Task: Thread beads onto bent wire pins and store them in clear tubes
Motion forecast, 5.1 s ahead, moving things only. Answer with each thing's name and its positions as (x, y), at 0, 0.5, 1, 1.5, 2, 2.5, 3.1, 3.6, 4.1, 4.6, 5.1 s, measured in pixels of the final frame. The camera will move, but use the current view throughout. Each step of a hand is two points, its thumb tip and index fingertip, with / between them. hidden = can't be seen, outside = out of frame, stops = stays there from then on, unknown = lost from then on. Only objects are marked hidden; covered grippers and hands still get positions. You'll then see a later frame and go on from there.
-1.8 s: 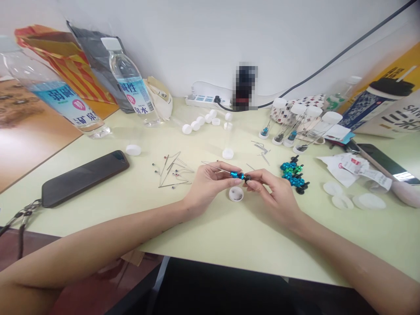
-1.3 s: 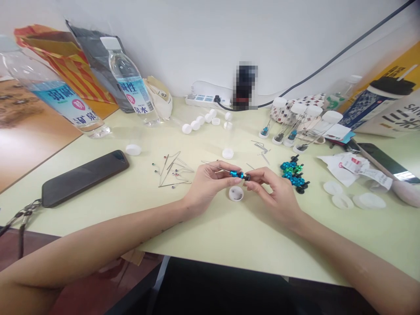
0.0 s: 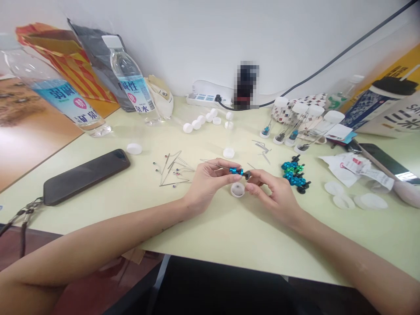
right hand: (248, 186)/(245, 180) (248, 194)/(239, 180) (253, 186)/(246, 169) (249, 194)/(241, 181) (255, 185)/(245, 167) (255, 191)/(242, 176) (253, 192)/(241, 185) (254, 187)/(245, 184) (258, 182)/(249, 167) (256, 184)/(244, 173) (257, 183)/(244, 174)

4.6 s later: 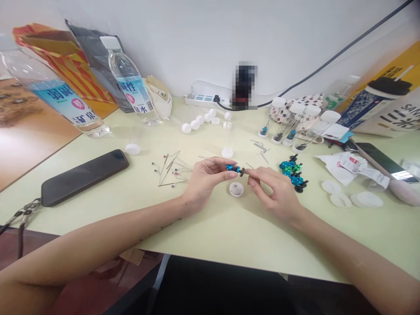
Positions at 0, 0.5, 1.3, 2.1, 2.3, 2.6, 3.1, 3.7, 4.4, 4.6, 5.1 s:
wire pin with blue bead and black end: (234, 168) (233, 167) (233, 167) (233, 168) (233, 167) (235, 170) (240, 178) (241, 180) (232, 171) (229, 165) (265, 129)
left hand: (238, 175)/(235, 165) (237, 175)/(235, 164) (236, 175)/(235, 164) (237, 175)/(235, 164) (237, 175)/(235, 165) (239, 177)/(237, 167) (245, 186)/(244, 176) (246, 188)/(248, 179) (234, 172)/(250, 168) (229, 167)/(245, 166) (220, 143)/(215, 137)
right hand: (255, 183)/(242, 172) (255, 183)/(242, 173) (255, 183)/(244, 167) (256, 185)/(241, 177) (256, 183)/(245, 166) (250, 185)/(244, 173) (248, 188)/(249, 192) (250, 186)/(252, 197) (266, 135)/(249, 134) (251, 138)/(237, 143) (285, 99)/(275, 119)

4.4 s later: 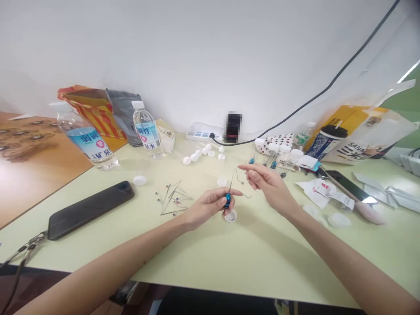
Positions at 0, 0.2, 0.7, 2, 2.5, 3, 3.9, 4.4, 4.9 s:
wire pin with blue bead and black end: (228, 199) (226, 194) (248, 169) (233, 167) (221, 168) (222, 172) (232, 179) (232, 180) (230, 178)
clear tube with white base: (222, 171) (222, 171) (222, 171) (228, 171) (220, 170) (221, 171) (234, 176) (234, 176) (230, 175)
short bent wire: (247, 195) (247, 195) (247, 195) (247, 195) (247, 195) (246, 186) (244, 163) (243, 167) (234, 171)
left hand: (229, 200)/(241, 195) (225, 196)/(238, 194) (217, 175)/(213, 170) (225, 177)/(225, 165) (222, 172)/(223, 171) (228, 177)/(222, 174) (235, 189)/(232, 180) (235, 189)/(232, 180) (233, 185)/(230, 178)
right hand: (250, 171)/(239, 169) (240, 174)/(230, 178) (258, 151)/(254, 162) (256, 159)/(244, 158) (254, 154)/(246, 150) (250, 194)/(245, 199) (249, 159)/(247, 163) (247, 163)/(245, 167) (248, 166)/(236, 164)

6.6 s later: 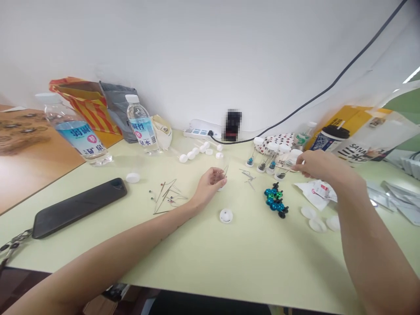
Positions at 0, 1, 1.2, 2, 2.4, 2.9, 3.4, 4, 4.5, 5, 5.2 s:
wire pin with blue bead and black end: (221, 179) (226, 181) (227, 182) (229, 186) (230, 189) (229, 191) (233, 191) (268, 182) (292, 176) stops
clear tube with white base: (222, 177) (228, 177) (229, 177) (229, 183) (230, 186) (230, 188) (235, 185) (328, 155) (298, 169) stops
white tube cap: hidden (251, 157) (244, 150) (231, 171) hidden hidden hidden (345, 137) (309, 158) stops
clear tube with white base: (176, 154) (176, 154) (176, 154) (176, 154) (176, 154) (176, 154) (176, 154) (186, 153) (177, 165) (167, 160) (184, 136)
left hand: (228, 180)/(223, 174) (232, 186)/(231, 181) (232, 186)/(230, 183) (233, 191)/(235, 187) (235, 193)/(238, 186) (235, 195)/(240, 187) (219, 171)/(219, 161) (184, 160)/(188, 162) (184, 159)/(175, 155) (175, 164)/(167, 158) (189, 149)/(182, 137)

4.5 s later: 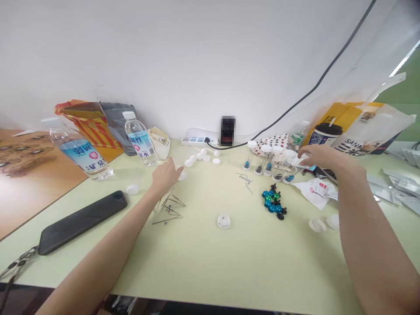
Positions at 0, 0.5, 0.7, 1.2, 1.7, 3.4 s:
clear tube with white base: (176, 173) (166, 169) (180, 145) (212, 179) stops
left hand: (182, 167)/(173, 164) (173, 173)/(166, 168) (184, 158)/(178, 147) (213, 188)/(213, 176) (192, 187)/(194, 175) (171, 188)/(179, 190)
right hand: (303, 163)/(299, 159) (298, 149)/(310, 151) (290, 148)/(299, 150) (251, 186)/(249, 187) (255, 185)/(252, 186) unknown

